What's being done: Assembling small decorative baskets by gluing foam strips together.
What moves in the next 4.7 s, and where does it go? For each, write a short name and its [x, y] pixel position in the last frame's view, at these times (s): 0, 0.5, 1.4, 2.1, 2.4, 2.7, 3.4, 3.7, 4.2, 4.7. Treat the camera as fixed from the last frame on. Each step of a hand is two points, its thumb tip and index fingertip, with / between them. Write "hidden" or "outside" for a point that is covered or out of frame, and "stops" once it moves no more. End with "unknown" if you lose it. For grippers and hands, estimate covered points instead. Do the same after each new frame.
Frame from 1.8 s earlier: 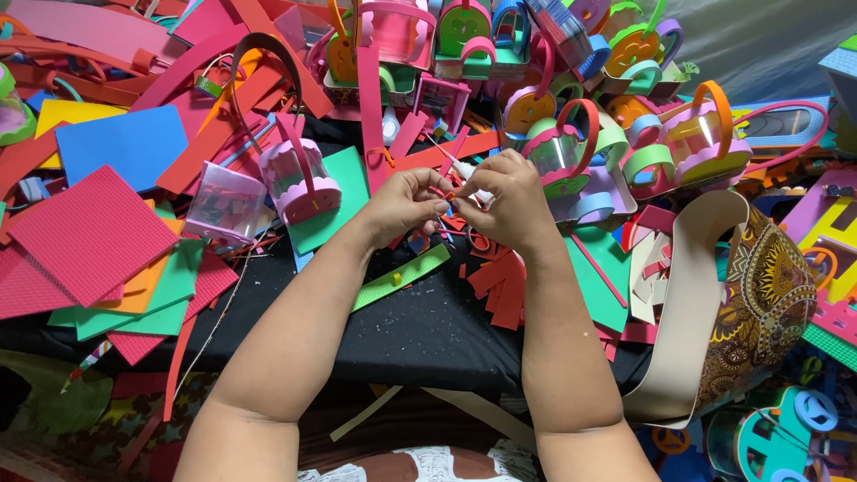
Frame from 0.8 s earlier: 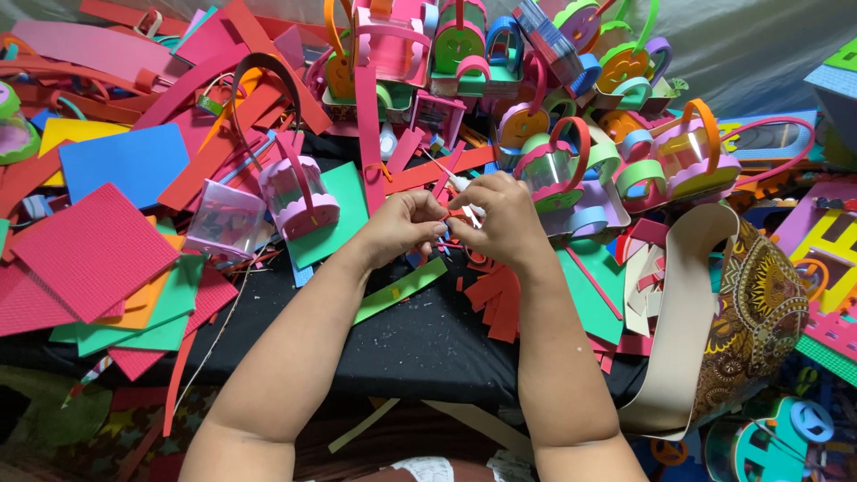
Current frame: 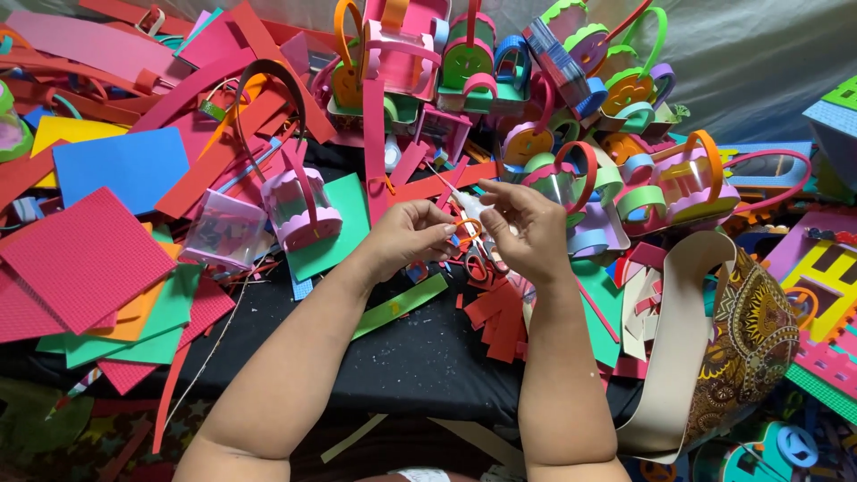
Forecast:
small orange foam strip loop: [467, 229] [466, 223] [456, 213] [454, 217] [452, 214] [450, 221] [455, 218] [451, 210] stops
left hand: [453, 229]/[456, 223] [457, 232]/[460, 205] [456, 222]/[455, 207] [449, 229]/[453, 220] [445, 225]/[450, 216] [438, 232]/[446, 222] [446, 231]/[456, 226] [445, 220]/[452, 215] stops
right hand: [484, 207]/[482, 183] [474, 210]/[474, 201] [467, 220]/[466, 200] [467, 224]/[473, 206] [465, 224]/[473, 207] [465, 225]/[473, 208] [462, 221]/[472, 197] [460, 218]/[459, 200] [456, 221]/[457, 198] [454, 222]/[464, 199]

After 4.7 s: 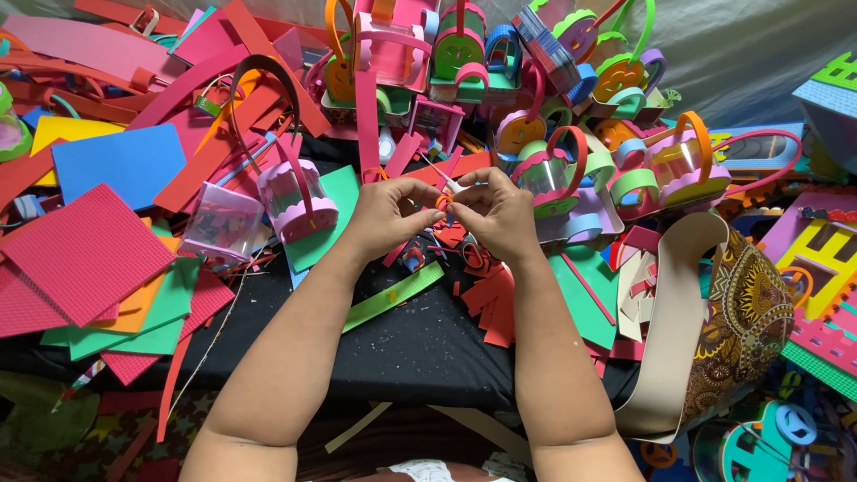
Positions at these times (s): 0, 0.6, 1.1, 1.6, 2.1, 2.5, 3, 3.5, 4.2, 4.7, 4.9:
small orange foam strip loop: [442, 202] [448, 220] [432, 218] [432, 214] [443, 195] [449, 194] [446, 193] [444, 200] stops
left hand: [439, 218]/[443, 196] [448, 236]/[445, 217] [435, 229]/[431, 219] [427, 228]/[424, 226] [431, 229]/[429, 193] [444, 219]/[443, 187] [441, 211]/[444, 190] [445, 216]/[445, 194] [444, 225]/[450, 203] [440, 218]/[447, 197] [440, 222]/[446, 196]
right hand: [449, 208]/[457, 185] [452, 215]/[464, 189] [456, 201]/[458, 181] [439, 224]/[435, 203] [441, 201]/[446, 193] [441, 200]/[447, 195] [450, 197]/[455, 180] [452, 200]/[449, 193] stops

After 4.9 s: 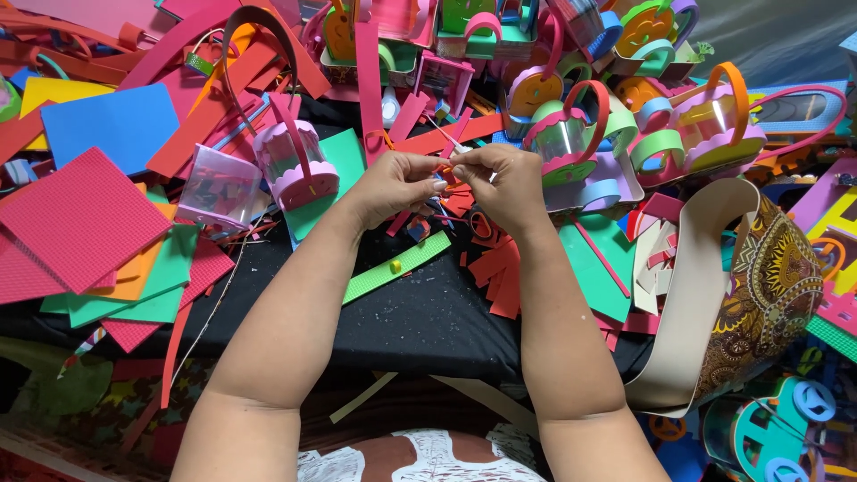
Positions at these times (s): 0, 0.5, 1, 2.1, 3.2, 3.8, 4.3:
small orange foam strip loop: [446, 167] [443, 167] [440, 170] [442, 143] [447, 142] [446, 151] [448, 181]
left hand: [446, 190]/[452, 162] [444, 187]/[449, 168] [446, 189]/[450, 172] [446, 162]/[442, 147] [433, 157]/[436, 143] [433, 165]/[437, 154] [440, 202]/[447, 184]
right hand: [454, 164]/[453, 162] [451, 165]/[449, 163] [447, 168]/[449, 166] [453, 157]/[452, 144] [459, 152]/[472, 145] [457, 160]/[475, 139] [458, 184]/[469, 158]

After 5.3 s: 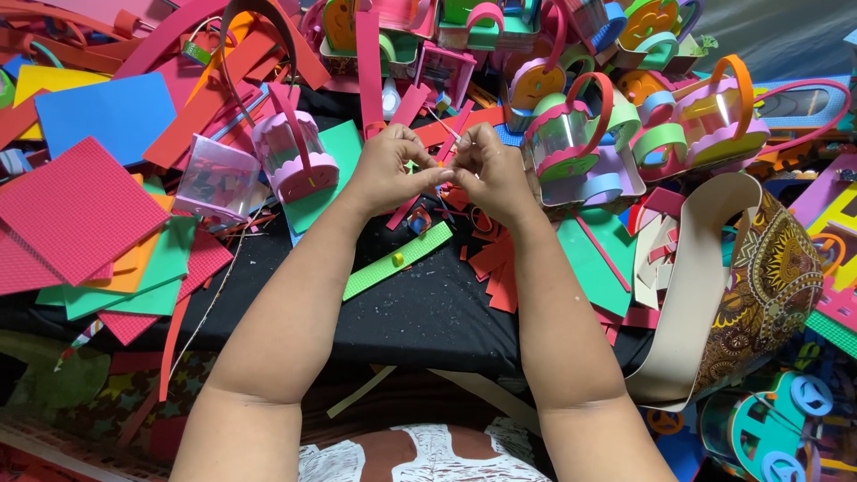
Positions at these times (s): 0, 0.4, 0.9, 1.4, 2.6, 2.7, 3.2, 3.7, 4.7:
small orange foam strip loop: [447, 171] [438, 167] [439, 167] [441, 156] [427, 156] [427, 154] [424, 150] [429, 154] [434, 154]
white glue bottle with thin nozzle: [463, 145] [463, 145] [463, 145] [463, 145] [463, 145] [463, 145] [477, 154] [555, 95] hidden
left hand: [444, 175]/[437, 171] [428, 166]/[435, 166] [430, 165]/[437, 156] [443, 173]/[443, 148] [434, 185]/[438, 144] [435, 184]/[435, 142] [434, 177]/[433, 137] [436, 175]/[439, 137] [434, 174]/[445, 135]
right hand: [450, 173]/[461, 151] [442, 177]/[443, 155] [443, 178]/[442, 156] [446, 163]/[447, 132] [508, 144]/[502, 133] [506, 159]/[505, 154] [472, 170]/[480, 145] [513, 133]/[522, 114] [509, 142]/[503, 126]

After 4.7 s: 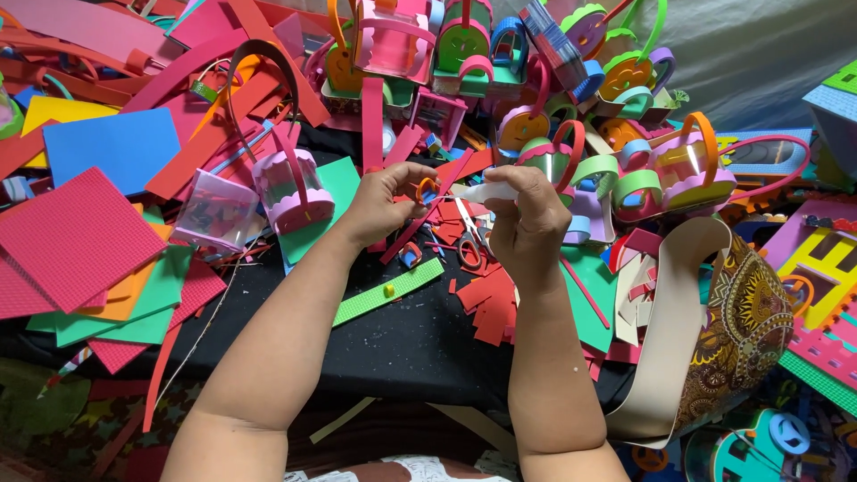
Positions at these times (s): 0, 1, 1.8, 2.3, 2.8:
small orange foam strip loop: [426, 190] [420, 211] [418, 189] [430, 184] [436, 189]
white glue bottle with thin nozzle: [493, 194] [520, 178] [479, 189] hidden hidden
left hand: [425, 208]/[436, 172] [416, 210]/[416, 206] [417, 196]/[420, 188] [432, 189]/[435, 182] [429, 191]/[431, 185]
right hand: [495, 186]/[490, 172] [520, 174]/[525, 158] [479, 193]/[490, 192] [436, 196]/[437, 175] [439, 197]/[437, 182]

